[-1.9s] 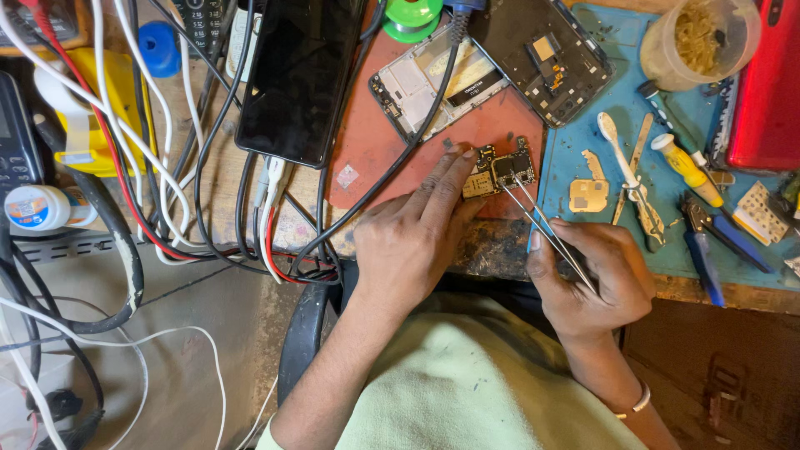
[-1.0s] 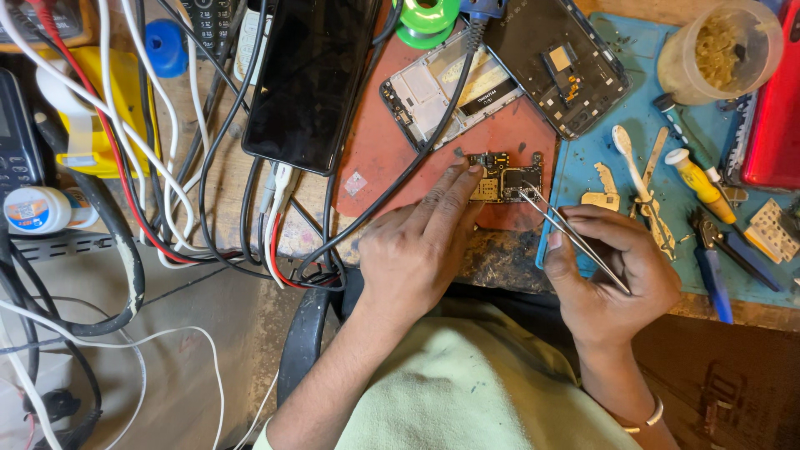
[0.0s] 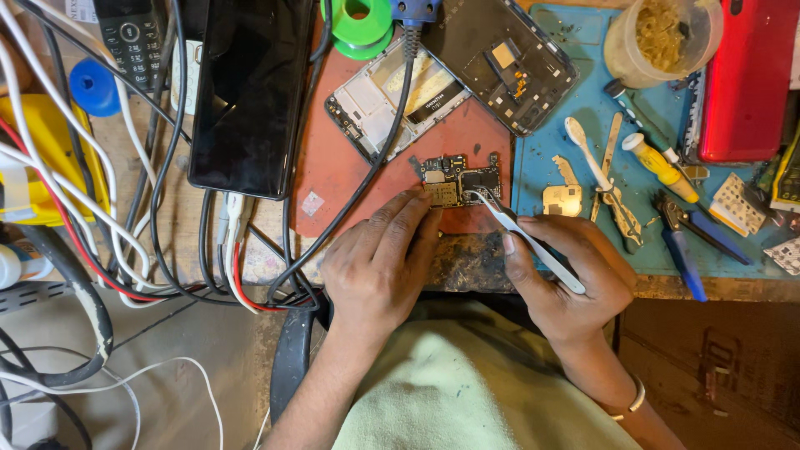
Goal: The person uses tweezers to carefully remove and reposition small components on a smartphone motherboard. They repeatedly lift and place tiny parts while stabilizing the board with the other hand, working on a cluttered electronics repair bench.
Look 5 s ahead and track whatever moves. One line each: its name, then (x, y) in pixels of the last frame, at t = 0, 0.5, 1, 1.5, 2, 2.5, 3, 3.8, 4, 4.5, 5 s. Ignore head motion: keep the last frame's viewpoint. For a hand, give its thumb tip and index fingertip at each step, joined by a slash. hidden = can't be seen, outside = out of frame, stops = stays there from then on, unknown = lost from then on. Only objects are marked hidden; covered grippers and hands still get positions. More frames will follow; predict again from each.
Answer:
curved metal tweezers: (534, 243) (535, 240) (527, 245) (527, 243) (537, 241) (558, 251) (528, 236) (525, 238) (526, 237) (526, 230) (540, 272)
left hand: (433, 215)/(421, 195) (435, 213)/(425, 194) (436, 216)/(426, 198) (441, 220)/(428, 203) (443, 215)/(428, 200) (453, 227)/(436, 205) (479, 258)/(439, 202) (473, 244)/(437, 203) (471, 243)/(437, 202) (469, 242)/(437, 202) (472, 243)/(443, 206)
right hand: (512, 236)/(533, 217) (514, 235)/(540, 215) (508, 236)/(524, 227) (507, 235)/(527, 223) (517, 233)/(539, 221) (549, 235)/(561, 222) (502, 222)/(519, 190) (495, 221)/(508, 204) (497, 217)/(510, 203) (497, 213)/(508, 204) (509, 243)/(530, 224)

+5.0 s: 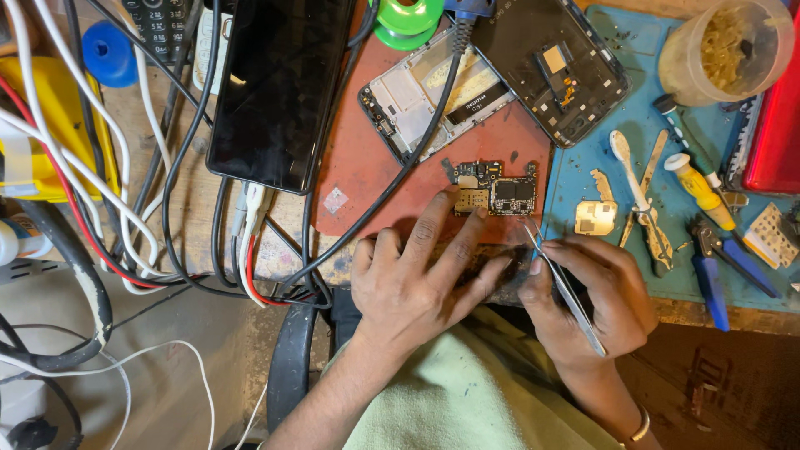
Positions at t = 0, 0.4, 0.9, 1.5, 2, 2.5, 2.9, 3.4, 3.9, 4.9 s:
curved metal tweezers: (566, 290) (544, 293) (538, 284) (553, 285) (554, 284) (544, 277) stops
left hand: (498, 254)/(472, 214) (499, 253)/(478, 209) (494, 247)/(477, 209) (489, 245)/(474, 209) (491, 246)/(475, 210) (489, 244)/(476, 208) stops
right hand: (536, 257)/(560, 240) (518, 256)/(540, 240) (518, 251)/(532, 243) (528, 251)/(549, 245) (531, 248)/(550, 243) (524, 249)/(539, 234) (518, 251)/(536, 236) (517, 249)/(534, 234) (515, 251)/(533, 234) (512, 255)/(534, 233)

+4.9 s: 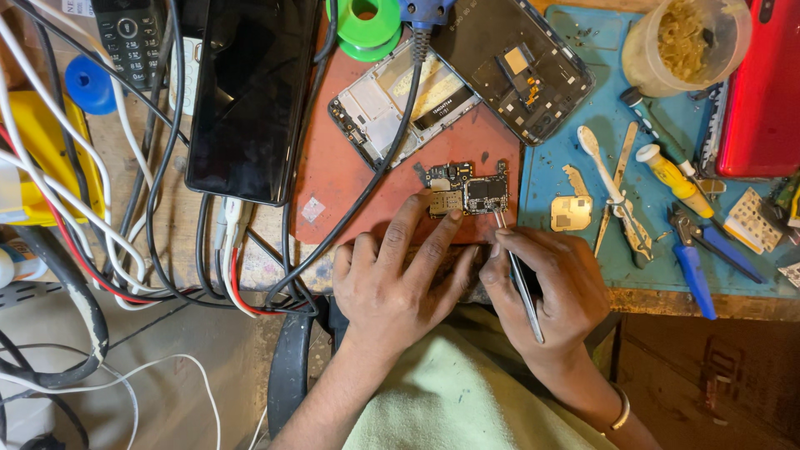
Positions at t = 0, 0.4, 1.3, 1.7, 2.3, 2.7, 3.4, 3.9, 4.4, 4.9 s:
curved metal tweezers: (520, 275) (518, 273) (520, 276) (517, 275) (516, 275) (518, 277) (519, 278) (516, 276) (516, 276) (532, 307)
right hand: (492, 253)/(509, 230) (495, 252)/(510, 231) (499, 248)/(511, 227) (495, 246)/(508, 221) (499, 246)/(508, 220) (495, 245)/(508, 221) (495, 246)/(507, 222) (497, 247)/(508, 221) (494, 246)/(510, 220) (497, 271)/(510, 253)

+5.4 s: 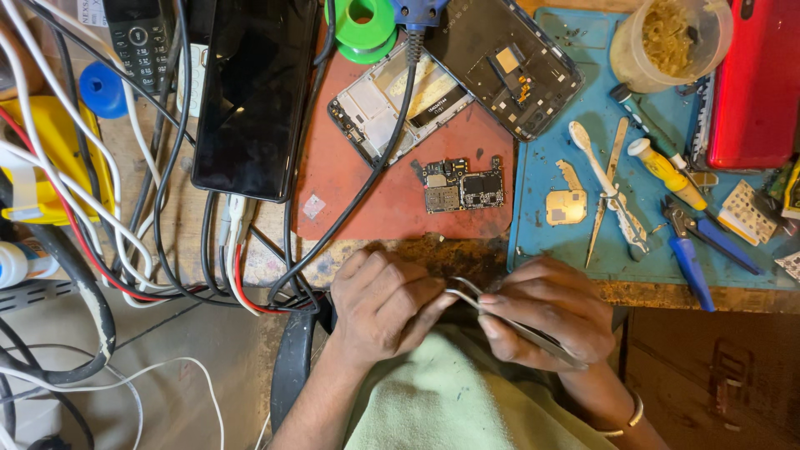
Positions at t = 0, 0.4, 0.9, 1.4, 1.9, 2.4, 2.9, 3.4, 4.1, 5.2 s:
smartphone motherboard: (462, 185) (462, 185) (462, 185) (465, 191) (464, 220) (504, 243) (477, 231) (483, 244) (480, 243) (461, 196)
curved metal tweezers: (519, 325) (580, 214) (584, 217) (585, 264) (577, 256) (599, 275) (569, 295) (602, 246) (599, 250) (551, 211)
small square module with orange flex cable: hidden hidden hidden hidden hidden hidden (482, 243) (485, 257) (479, 257) (464, 205)
left hand: (452, 295)/(431, 285) (449, 277)/(415, 286) (436, 244)/(414, 234) (450, 226)/(435, 163) (452, 258)/(397, 220) (496, 281)/(430, 223) (413, 240)/(450, 208) (413, 245)/(455, 217) (408, 242)/(450, 211) (438, 246)/(376, 164)
right hand: (485, 310)/(493, 294) (540, 227)/(576, 203) (568, 222)/(582, 204) (571, 250)/(592, 233) (521, 257)/(556, 248) (539, 274)/(598, 280) (497, 287)/(543, 296) (537, 258)/(599, 254) (534, 260)/(597, 262) (527, 219)/(556, 191)

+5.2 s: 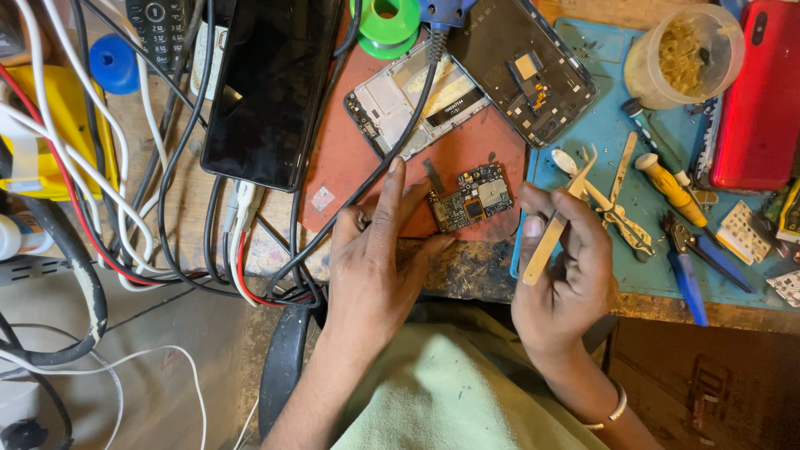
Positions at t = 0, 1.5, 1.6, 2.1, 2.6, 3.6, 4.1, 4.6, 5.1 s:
curved metal tweezers: (559, 219) (503, 283) (504, 284) (531, 270) (525, 268) (526, 247) (544, 207) (532, 264) (529, 268)
small square module with orange flex cable: (474, 207) (472, 207) (472, 207) (471, 203) (457, 198) (455, 198) (463, 175) (470, 149) (470, 149)
left hand: (443, 247)/(389, 160) (444, 238)/(419, 172) (441, 239)/(431, 185) (439, 252)/(449, 216) (440, 250)/(449, 217) (440, 253)/(452, 213) (441, 245)/(450, 214) (443, 239)/(436, 218) (443, 240)/(422, 248)
right hand: (534, 225)/(565, 200) (493, 267)/(484, 247) (490, 270)/(483, 250) (508, 253)/(515, 235) (501, 248)/(518, 228) (494, 234)/(506, 215) (517, 192)/(533, 181) (498, 249)/(514, 232) (488, 235)/(501, 220)

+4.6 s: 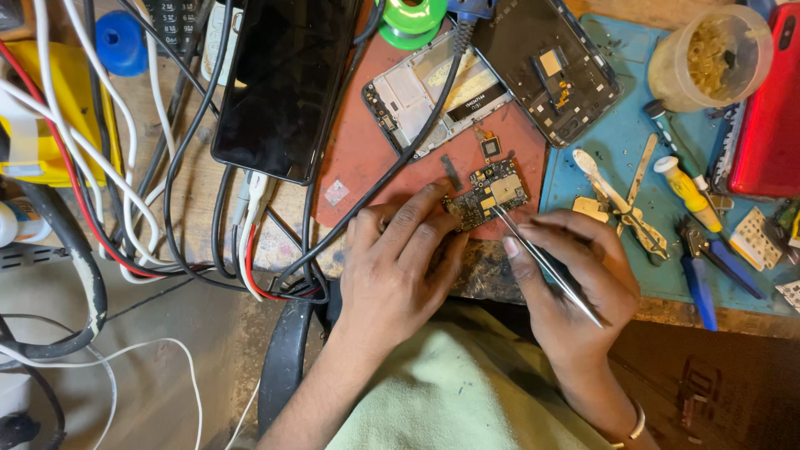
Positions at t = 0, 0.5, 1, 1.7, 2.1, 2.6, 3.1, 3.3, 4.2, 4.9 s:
curved metal tweezers: (549, 266) (546, 269) (551, 259) (534, 272) (534, 266) (546, 259) (541, 270) (538, 274) (536, 277) (533, 279)
left hand: (458, 238)/(452, 216) (457, 239)/(437, 246) (459, 241)/(436, 250) stops
right hand: (514, 250)/(532, 233) (504, 235)/(519, 220) (510, 230)/(523, 215) (500, 245)/(512, 233) (501, 237)/(513, 222) (504, 230)/(518, 214) (505, 241)/(518, 229) (503, 245)/(515, 233) stops

